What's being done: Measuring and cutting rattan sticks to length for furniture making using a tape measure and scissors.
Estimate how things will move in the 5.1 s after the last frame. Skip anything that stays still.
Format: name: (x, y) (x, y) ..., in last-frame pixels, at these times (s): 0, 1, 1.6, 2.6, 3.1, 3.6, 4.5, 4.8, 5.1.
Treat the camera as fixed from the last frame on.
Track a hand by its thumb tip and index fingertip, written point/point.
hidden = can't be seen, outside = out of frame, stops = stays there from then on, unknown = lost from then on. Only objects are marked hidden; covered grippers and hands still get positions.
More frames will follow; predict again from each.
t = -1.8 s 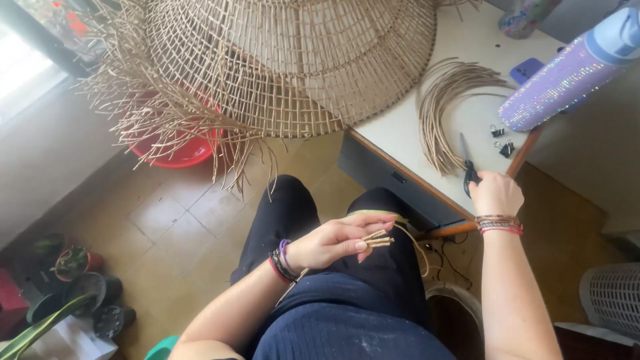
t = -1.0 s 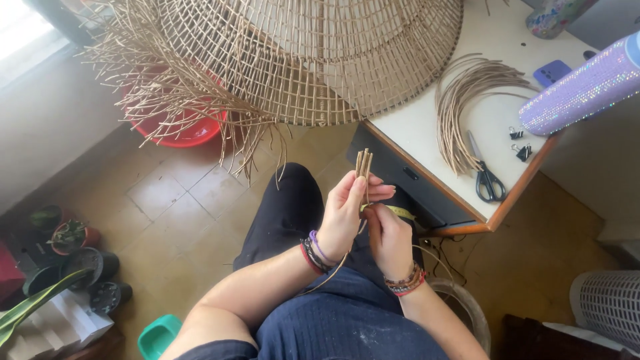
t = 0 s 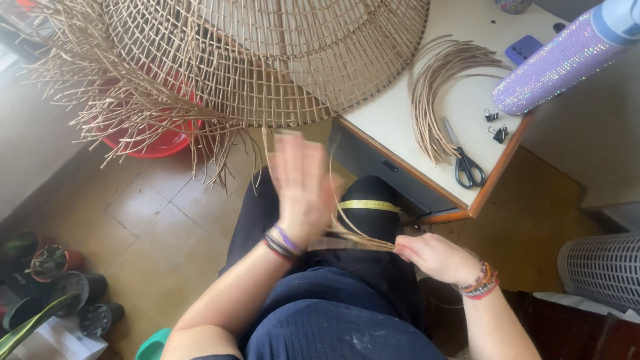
black-handled scissors: (462, 157) (461, 151) (452, 230) (422, 234) (470, 162) (469, 155) stops
bundle of rattan sticks: (360, 238) (358, 203) (353, 196) (379, 244) (377, 227) (356, 212) (361, 192) (348, 180) (313, 167)
left hand: (331, 174)/(320, 143) (363, 199)/(360, 212) (356, 194)/(353, 210) (384, 242)/(379, 257) (379, 227)/(375, 243) (369, 207)/(368, 226) (361, 174)/(375, 179) (335, 131)/(349, 139) (238, 101)/(255, 100)
right hand: (401, 245)/(400, 255) (469, 170)/(474, 156) (437, 247)/(431, 233) (421, 268)/(403, 263) (463, 181)/(481, 172) (391, 208)/(383, 199) (364, 199)/(364, 215) (354, 201)/(349, 216) (384, 228)/(380, 244)

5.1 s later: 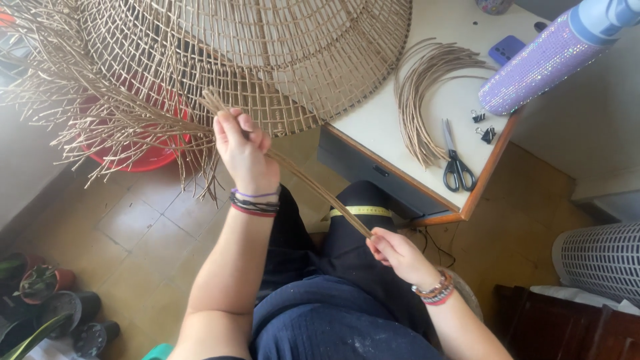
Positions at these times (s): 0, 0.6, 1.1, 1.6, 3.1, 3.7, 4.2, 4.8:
black-handled scissors: (454, 160) (454, 160) (449, 165) (412, 238) (456, 159) stops
bundle of rattan sticks: (300, 177) (322, 246) (346, 204) (339, 204) (348, 210) (346, 198) (342, 187) (300, 197)
left hand: (220, 114)/(237, 113) (392, 250)/(382, 234) (356, 203)/(354, 211) (348, 199)/(347, 213) (356, 208)/(356, 228) (346, 178)/(358, 182) (323, 129)/(338, 138) (219, 139)/(230, 140)
right hand: (375, 235)/(372, 251) (385, 232)/(390, 251) (449, 185)/(466, 183) (408, 270)/(401, 243) (416, 188)/(400, 183) (355, 213)/(355, 226) (347, 202)/(338, 215) (378, 239)/(384, 255)

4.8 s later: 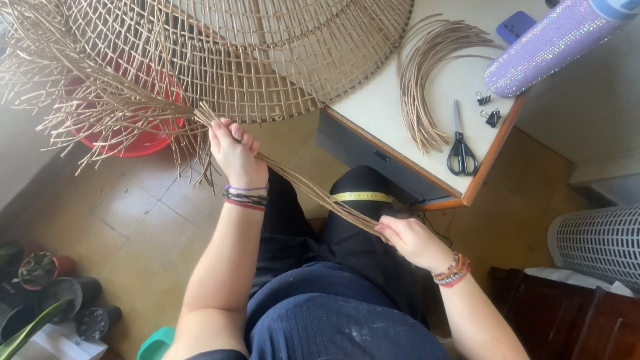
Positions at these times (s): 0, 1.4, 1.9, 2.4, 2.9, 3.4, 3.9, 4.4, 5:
black-handled scissors: (460, 143) (460, 143) (473, 138) (411, 216) (401, 218) (461, 144) stops
bundle of rattan sticks: (300, 182) (332, 213) (353, 187) (361, 201) (367, 211) (372, 200) (373, 204) (348, 147) (414, 72)
thin rattan strands: hidden hidden hidden hidden hidden hidden hidden (484, 198) (412, 209)
left hand: (215, 121)/(226, 122) (389, 204)/(379, 206) (363, 186)/(364, 194) (376, 203)/(372, 208) (380, 209)/(374, 231) (386, 194)/(403, 200) (388, 201)/(387, 218) (354, 137)/(357, 128) (370, 146)/(375, 155)
right hand: (380, 224)/(385, 240) (431, 165)/(433, 158) (468, 160)/(483, 145) (398, 243)/(393, 222) (395, 236)/(389, 238) (459, 163)/(468, 155) (401, 202)/(392, 173) (509, 168)/(495, 155) (415, 210)/(386, 216)

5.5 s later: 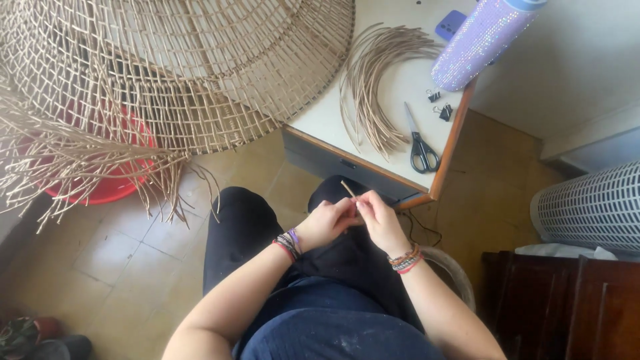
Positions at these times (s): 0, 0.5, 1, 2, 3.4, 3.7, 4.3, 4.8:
yellow tape measure: (345, 219) (348, 236) (316, 221) (283, 222) (306, 197) (307, 196) (310, 202) (323, 248)
thin rattan strands: (356, 200) (369, 206) (371, 204) (322, 208) (333, 200) (336, 203) (373, 213) (342, 224)
left hand: (360, 222)/(349, 219) (326, 227)/(320, 225) (269, 202)/(268, 198) (313, 189)/(313, 190) (176, 161)/(187, 157) (170, 161)/(179, 154) (222, 170)/(176, 153) (339, 218)/(337, 221)
right hand: (360, 200)/(359, 202) (371, 208)/(369, 209) (372, 209)/(370, 212) (330, 212)/(327, 210) (411, 221)/(405, 223) (417, 220)/(410, 222) (404, 221)/(397, 221) (349, 220)/(346, 214)

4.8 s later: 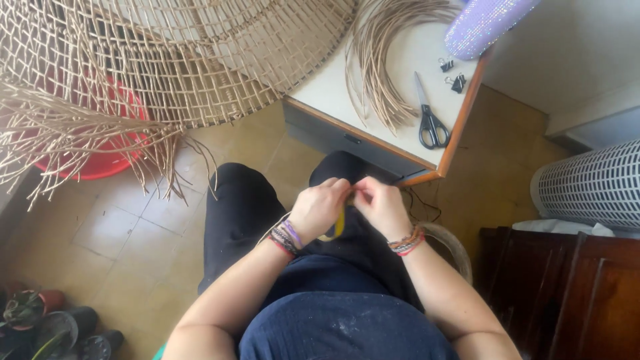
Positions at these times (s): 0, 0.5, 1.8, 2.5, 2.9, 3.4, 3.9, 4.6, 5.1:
black-handled scissors: (428, 115) (426, 115) (380, 198) (426, 118) (426, 118) (426, 118) (426, 118) (427, 113) (414, 209)
yellow tape measure: (339, 224) (376, 194) stops
thin rattan strands: (348, 198) (347, 168) (334, 193) (340, 167) (333, 183) (315, 160) (363, 208) (370, 179) (342, 168)
left hand: (346, 192)/(343, 195) (334, 171)/(337, 179) (344, 192)/(342, 208) (337, 172)/(340, 187) (343, 158)/(343, 156) (261, 108)/(266, 103) (246, 136)/(213, 126) (364, 181)/(363, 192) (329, 174)/(331, 184)
right hand: (355, 194)/(352, 188) (428, 136)/(442, 131) (366, 214)/(367, 211) (374, 173)/(361, 192) (337, 183)/(321, 187) (355, 190)/(345, 197) (393, 212)/(391, 224) (425, 137)/(441, 124) (408, 240)/(399, 220)

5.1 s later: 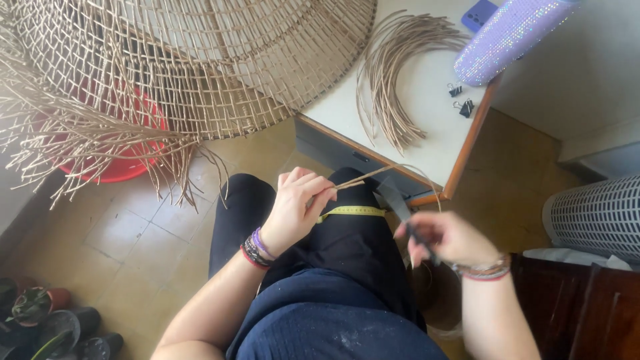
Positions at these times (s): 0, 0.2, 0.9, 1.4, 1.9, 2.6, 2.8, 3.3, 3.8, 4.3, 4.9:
black-handled scissors: (412, 228) (392, 223) (383, 219) (436, 134) (430, 139) (430, 139) (430, 139) (430, 139) (430, 139) (440, 159) (374, 208)
thin rattan strands: (345, 185) (353, 202) (352, 227) (352, 203) (340, 180) (337, 179) (296, 154) (350, 223) (367, 195) (332, 173) (346, 203)
left hand: (332, 190)/(333, 200) (344, 203)/(342, 212) (348, 233)/(344, 247) (350, 206)/(353, 222) (331, 170)/(346, 169) (323, 149)/(338, 154) (244, 105)/(257, 103) (304, 166)/(270, 136) (363, 201)/(358, 211) (329, 175)/(332, 192) (348, 201)/(342, 220)
right hand: (407, 259)/(399, 238) (389, 261)/(372, 229) (373, 242)/(367, 238) (440, 152)/(449, 139) (351, 193)/(337, 195) (346, 182)/(333, 196) (351, 199)/(346, 216) (378, 222)/(373, 228) (426, 159)/(439, 145) (418, 188)/(424, 174) (363, 232)/(365, 216)

